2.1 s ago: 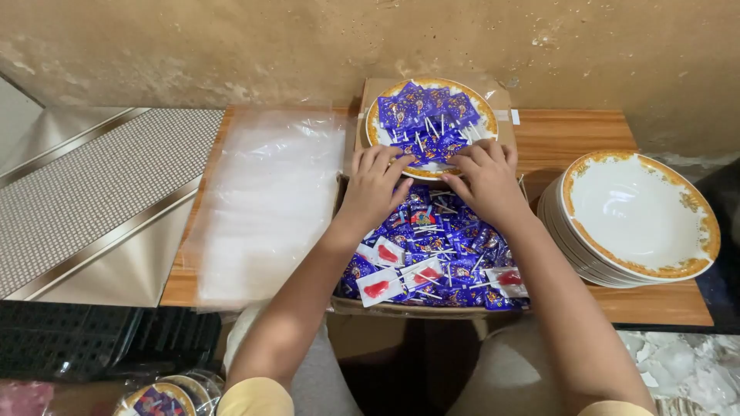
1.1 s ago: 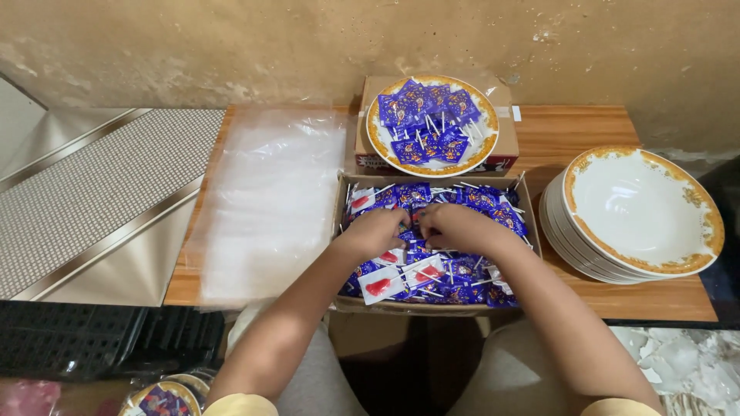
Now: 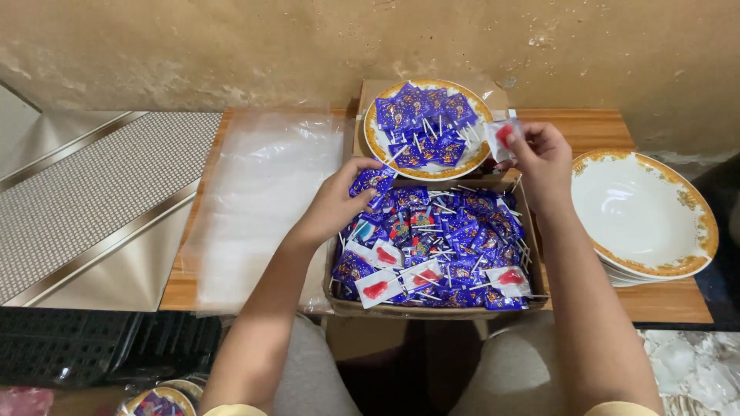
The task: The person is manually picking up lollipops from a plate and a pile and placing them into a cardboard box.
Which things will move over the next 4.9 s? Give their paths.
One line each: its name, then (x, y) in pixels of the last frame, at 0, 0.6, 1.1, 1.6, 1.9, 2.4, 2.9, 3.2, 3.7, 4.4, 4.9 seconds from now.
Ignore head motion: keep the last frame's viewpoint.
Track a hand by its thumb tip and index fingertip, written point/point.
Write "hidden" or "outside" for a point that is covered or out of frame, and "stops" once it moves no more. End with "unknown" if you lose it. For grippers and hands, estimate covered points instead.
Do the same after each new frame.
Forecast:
purple-wrapped lollipop: (373, 183) (368, 169) (376, 171) (395, 158) (397, 152) (393, 147) stops
purple-wrapped lollipop: (503, 138) (457, 147) (450, 147) (454, 139) stops
purple-wrapped lollipop: hidden hidden hidden hidden hidden hidden hidden hidden (412, 220) (391, 205) (377, 168)
purple-wrapped lollipop: hidden hidden hidden hidden hidden hidden hidden hidden (438, 209) (480, 165) (471, 150)
left hand: (371, 193)/(381, 163) (356, 196)/(377, 166) (367, 181)/(380, 160) (383, 168)/(392, 156) (396, 165)/(399, 156) (387, 169)/(389, 162) (390, 226)/(391, 223) (396, 230)/(399, 223) (405, 219)/(415, 206) (375, 194)/(393, 192) (388, 196)/(377, 153)
right hand: (508, 136)/(515, 133) (471, 148)/(468, 147) (453, 160)/(457, 142) (455, 160)/(460, 149) (454, 161)/(459, 149) (444, 179)/(441, 175) (457, 243)/(438, 214) (450, 236)/(451, 224) (431, 211)/(435, 192) (473, 182)/(472, 151) (465, 155)/(481, 145)

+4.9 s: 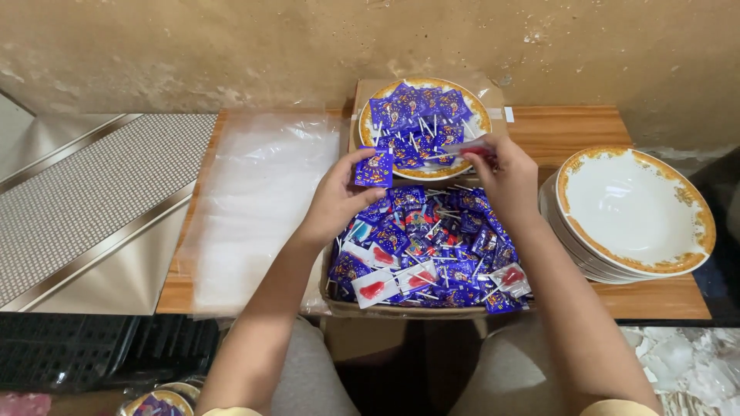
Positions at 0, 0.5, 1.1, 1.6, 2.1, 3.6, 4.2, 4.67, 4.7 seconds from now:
purple-wrapped lollipop: (373, 169) (377, 168) (377, 161) (411, 155) (410, 158) (406, 150) stops
purple-wrapped lollipop: (468, 149) (434, 151) (428, 150) (437, 150) stops
left hand: (384, 196)/(374, 153) (372, 172)/(379, 160) (372, 164)/(376, 159) (396, 162)/(405, 157) (395, 165)/(404, 161) (399, 177)/(398, 155) (393, 237)/(402, 230) (367, 216)/(386, 202) (366, 216)/(384, 202)
right hand: (462, 154)/(478, 144) (443, 156)/(438, 152) (431, 164)/(438, 147) (441, 167)/(448, 157) (425, 183)/(429, 159) (441, 170)/(444, 154) (461, 261)/(451, 249) (454, 208)/(452, 205) (454, 205)/(452, 201)

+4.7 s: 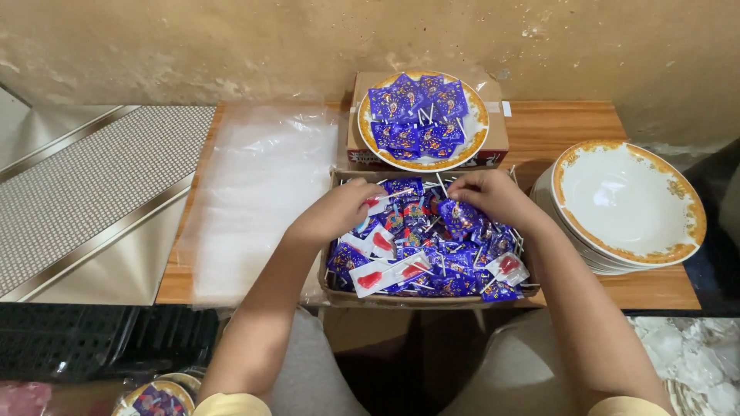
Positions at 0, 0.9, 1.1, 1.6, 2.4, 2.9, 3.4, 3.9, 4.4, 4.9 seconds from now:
purple-wrapped red lollipop: (373, 203) (374, 160) (392, 157) (409, 160) (409, 155) stops
purple-wrapped lollipop: (459, 216) (478, 161) (463, 152) (448, 157) (429, 157) (433, 157) (423, 156) (423, 155) (429, 156) (432, 155)
left hand: (364, 207)/(382, 194) (370, 168)/(373, 150) (394, 164)/(400, 153) (408, 167)/(415, 158) (406, 153)/(413, 148) (405, 152)/(410, 147) (403, 150)/(409, 144) (402, 151)/(408, 145) (391, 156)/(400, 148) (399, 171)/(407, 166)
right hand: (451, 197)/(449, 193) (480, 175)/(481, 160) (476, 159)/(470, 153) (454, 157)/(453, 153) (433, 169)/(431, 167) (448, 166)/(441, 167) (422, 168)/(419, 164) (417, 172)/(422, 159) (446, 159)/(447, 146) (465, 150)/(469, 148)

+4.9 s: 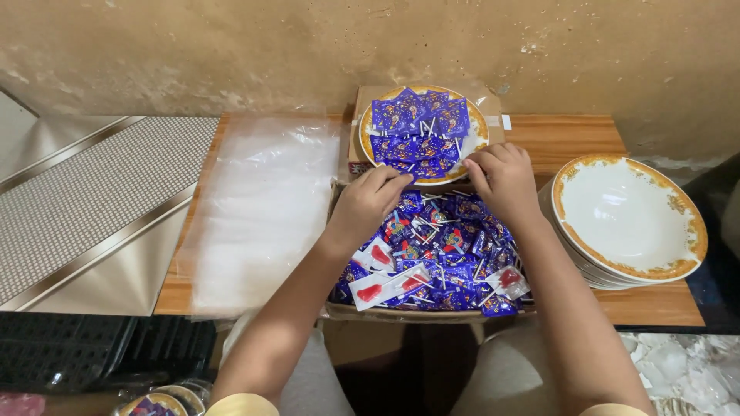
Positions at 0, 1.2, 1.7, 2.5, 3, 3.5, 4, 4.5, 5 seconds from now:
purple-wrapped lollipop: hidden hidden hidden hidden hidden (480, 153) (457, 157) (454, 150) (455, 146)
left hand: (399, 184)/(407, 180) (406, 198)/(410, 176) (380, 230)/(384, 222) (405, 218)/(404, 212) (394, 221)/(393, 214) (398, 224)/(392, 219) (396, 225)/(391, 221) (395, 216)/(401, 208) (404, 211)/(415, 177)
right hand: (465, 164)/(469, 162) (455, 175)/(459, 169) (464, 227)/(474, 211) (464, 236)/(459, 234) (453, 245)/(454, 230) (482, 161)/(480, 153) (463, 171)/(460, 165) (448, 177)/(451, 156) (413, 213)/(411, 196)

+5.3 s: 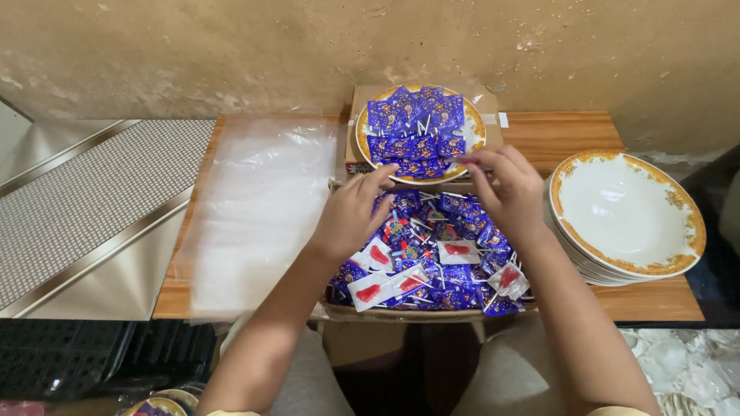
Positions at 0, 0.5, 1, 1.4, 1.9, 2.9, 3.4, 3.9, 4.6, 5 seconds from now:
purple-wrapped red lollipop: (472, 163) (450, 171) (445, 165) (447, 162) (456, 146) (459, 143) (459, 143) hidden hidden hidden
purple-wrapped red lollipop: hidden hidden hidden hidden hidden hidden (380, 201) (363, 175) (360, 160) (377, 154)
purple-wrapped red lollipop: hidden hidden hidden hidden hidden hidden (460, 199) (440, 148) (426, 146) (430, 145)
left hand: (390, 196)/(395, 167) (382, 192)/(390, 170) (384, 194)/(393, 177) (386, 196)/(393, 179) (386, 199)/(394, 183) (376, 219)/(381, 202) (376, 204)/(385, 192) (360, 179)/(366, 166) (346, 163)/(353, 157) (365, 162)/(366, 165)
right hand: (462, 166)/(464, 158) (449, 177)/(448, 172) (445, 173)/(447, 175) (445, 171)/(445, 172) (447, 169)/(446, 165) (456, 221)/(460, 200) (469, 206)/(463, 196) (452, 152)/(443, 144) (428, 151)/(426, 149) (445, 160)/(444, 156)

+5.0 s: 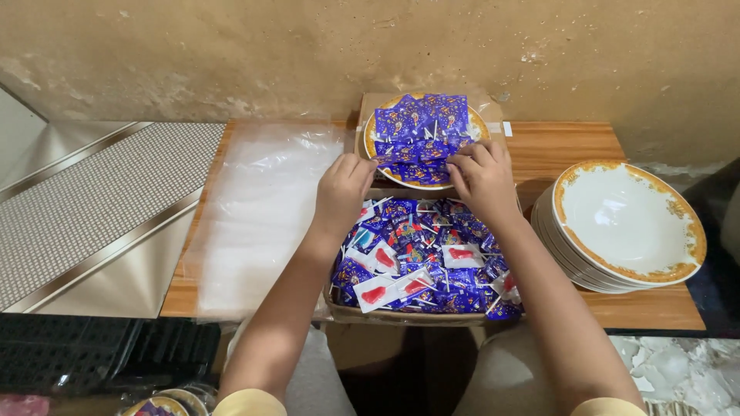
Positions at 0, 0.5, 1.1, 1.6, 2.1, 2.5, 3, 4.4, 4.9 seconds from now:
purple-wrapped red lollipop: (384, 158) (399, 154) (401, 151) (394, 150) stops
purple-wrapped red lollipop: hidden hidden hidden hidden hidden hidden (392, 217) (382, 176) (382, 177)
purple-wrapped lollipop: hidden hidden hidden hidden hidden hidden hidden (493, 157) (477, 166)
left hand: (373, 166)/(374, 168) (386, 165)/(389, 161) (399, 170)/(398, 154) (388, 189)/(399, 183) (379, 222)/(382, 218) (380, 219)/(389, 208) (381, 218)/(389, 215) (371, 187)/(380, 169) (372, 187)/(382, 168)
right hand: (450, 165)/(449, 162) (455, 165)/(456, 166) (450, 169)/(452, 169) (439, 191)/(438, 190) (449, 232)/(441, 226) (466, 223)/(461, 221) (473, 233)/(471, 211) (490, 162)/(490, 152) (476, 172)/(483, 165)

